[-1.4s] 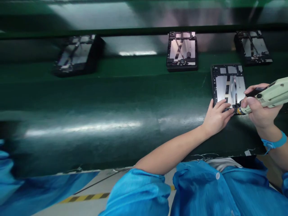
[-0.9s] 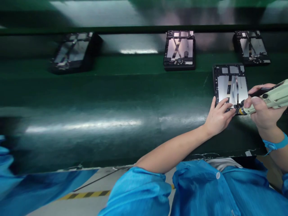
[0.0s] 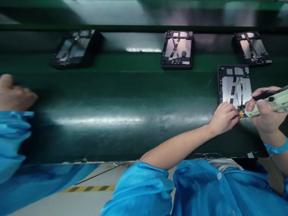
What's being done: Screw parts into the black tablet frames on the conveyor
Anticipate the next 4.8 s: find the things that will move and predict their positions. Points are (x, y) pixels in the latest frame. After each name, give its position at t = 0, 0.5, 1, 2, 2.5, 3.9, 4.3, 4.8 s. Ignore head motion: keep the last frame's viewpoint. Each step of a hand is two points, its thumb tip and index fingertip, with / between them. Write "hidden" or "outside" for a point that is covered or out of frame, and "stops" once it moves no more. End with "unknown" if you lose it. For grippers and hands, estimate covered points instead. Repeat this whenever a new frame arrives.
pale green electric screwdriver: (270, 104) (269, 107) (270, 105) (270, 104) (273, 103) outside (280, 98) (272, 99)
black tablet frame with silver panel: (235, 90) (234, 89) (234, 89) (233, 89) (236, 88) (249, 86) (241, 88) (235, 89)
left hand: (241, 116)/(238, 116) (242, 117)/(237, 116) (242, 118)/(237, 116) (237, 115)/(237, 117) (237, 115)/(238, 117) (235, 115)/(236, 116) (235, 118)/(239, 109) (234, 117)/(238, 109)
right hand: (255, 101)/(264, 94) (258, 101)/(266, 94) (257, 101)/(265, 95) (255, 99)/(263, 96) (249, 102)/(257, 98) (270, 79)/(273, 81) (264, 91)/(272, 89) (245, 100)/(253, 94)

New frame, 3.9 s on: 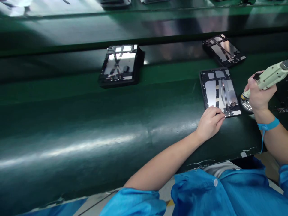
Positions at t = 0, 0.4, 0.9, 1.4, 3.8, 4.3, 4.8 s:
pale green electric screwdriver: (269, 78) (258, 96) (251, 98) (248, 101) (268, 70) stops
black tablet frame with silver panel: (220, 93) (207, 97) (202, 99) (216, 96) (122, 70) stops
black tablet frame with silver panel: (120, 64) (120, 64) (120, 64) (120, 64) hidden hidden (254, 127)
left hand: (224, 117)/(225, 118) (223, 120)/(225, 111) (223, 119)/(225, 111) (212, 105)/(210, 101) unknown
right hand: (248, 78)/(252, 79) (241, 92)/(248, 88) (226, 103)/(232, 96) (222, 106)/(227, 99) unknown

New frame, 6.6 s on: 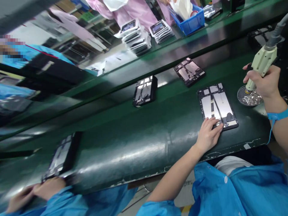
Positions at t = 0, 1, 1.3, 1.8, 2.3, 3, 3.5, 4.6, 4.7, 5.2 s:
pale green electric screwdriver: (261, 64) (247, 71) (248, 71) (248, 73) (224, 86) (243, 77) (238, 84) (227, 87) (236, 84) (244, 77)
black tablet frame with silver panel: (217, 108) (213, 92) stops
left hand: (220, 130)/(223, 126) (221, 114)/(223, 112) (221, 113)/(223, 112) (221, 113)/(223, 111) stops
right hand: (244, 71)/(247, 71) (235, 78)/(239, 72) (236, 78)/(240, 71) (235, 78)/(240, 71) (222, 87)/(226, 77) (236, 77)/(243, 68) (239, 74)/(246, 66) (222, 90)/(225, 83) (235, 79)/(242, 71) (237, 75)/(244, 70)

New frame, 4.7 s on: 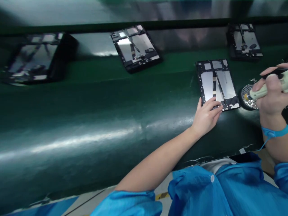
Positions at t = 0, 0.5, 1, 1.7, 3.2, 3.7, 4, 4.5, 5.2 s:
pale green electric screwdriver: (272, 86) (273, 79) (274, 75) (252, 93) hidden hidden hidden outside (284, 75)
black tablet frame with silver panel: (217, 85) (220, 84) (221, 85) (210, 87) (161, 50) (141, 39) stops
black tablet frame with silver panel: (135, 47) (135, 47) (135, 47) (135, 47) (135, 47) (70, 38) (79, 44) (103, 61) outside
left hand: (220, 111)/(223, 109) (219, 111)/(223, 109) (219, 111)/(223, 109) (223, 113)/(223, 106) (179, 78)/(177, 73) (82, 54)/(72, 55) unknown
right hand: (265, 79)/(274, 71) (259, 74)/(266, 70) (254, 74)/(262, 69) (234, 92)/(243, 83) unknown

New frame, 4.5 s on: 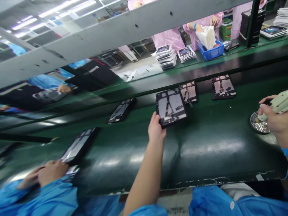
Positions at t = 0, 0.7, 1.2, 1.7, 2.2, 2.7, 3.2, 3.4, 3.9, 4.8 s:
pale green electric screwdriver: (278, 105) (278, 101) (276, 101) (274, 101) (274, 101) (273, 103) (278, 102) (276, 103) (272, 105) (253, 117)
black tablet frame with silver panel: (171, 107) (254, 134) (260, 134) (253, 134) (251, 132) (248, 131) (239, 121) (234, 117) (230, 115) (223, 116)
left hand: (160, 117)/(157, 112) (233, 146)/(233, 136) (237, 147)/(238, 143) (236, 149)/(236, 150) (235, 155)/(238, 152) (237, 155)/(239, 153) (236, 144)/(239, 141) (236, 137)/(238, 134) (236, 137)/(238, 134) (238, 135)/(240, 132)
right hand: (258, 107)/(264, 103) (259, 104)/(264, 101) (258, 104)/(263, 102) (257, 104)/(263, 101) (257, 104)/(262, 102) (256, 105)/(262, 102) (260, 105)/(265, 102) (259, 104)/(264, 100) (258, 105)/(262, 100) (239, 118)/(244, 111)

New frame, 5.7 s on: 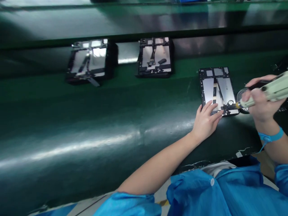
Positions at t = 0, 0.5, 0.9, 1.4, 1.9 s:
pale green electric screwdriver: (270, 91) (274, 82) (273, 83) (246, 99) (243, 101)
right hand: (248, 91)/(256, 85) (254, 81)/(261, 79) (254, 82)/(261, 80) (226, 101)/(234, 91) (222, 104)/(228, 95)

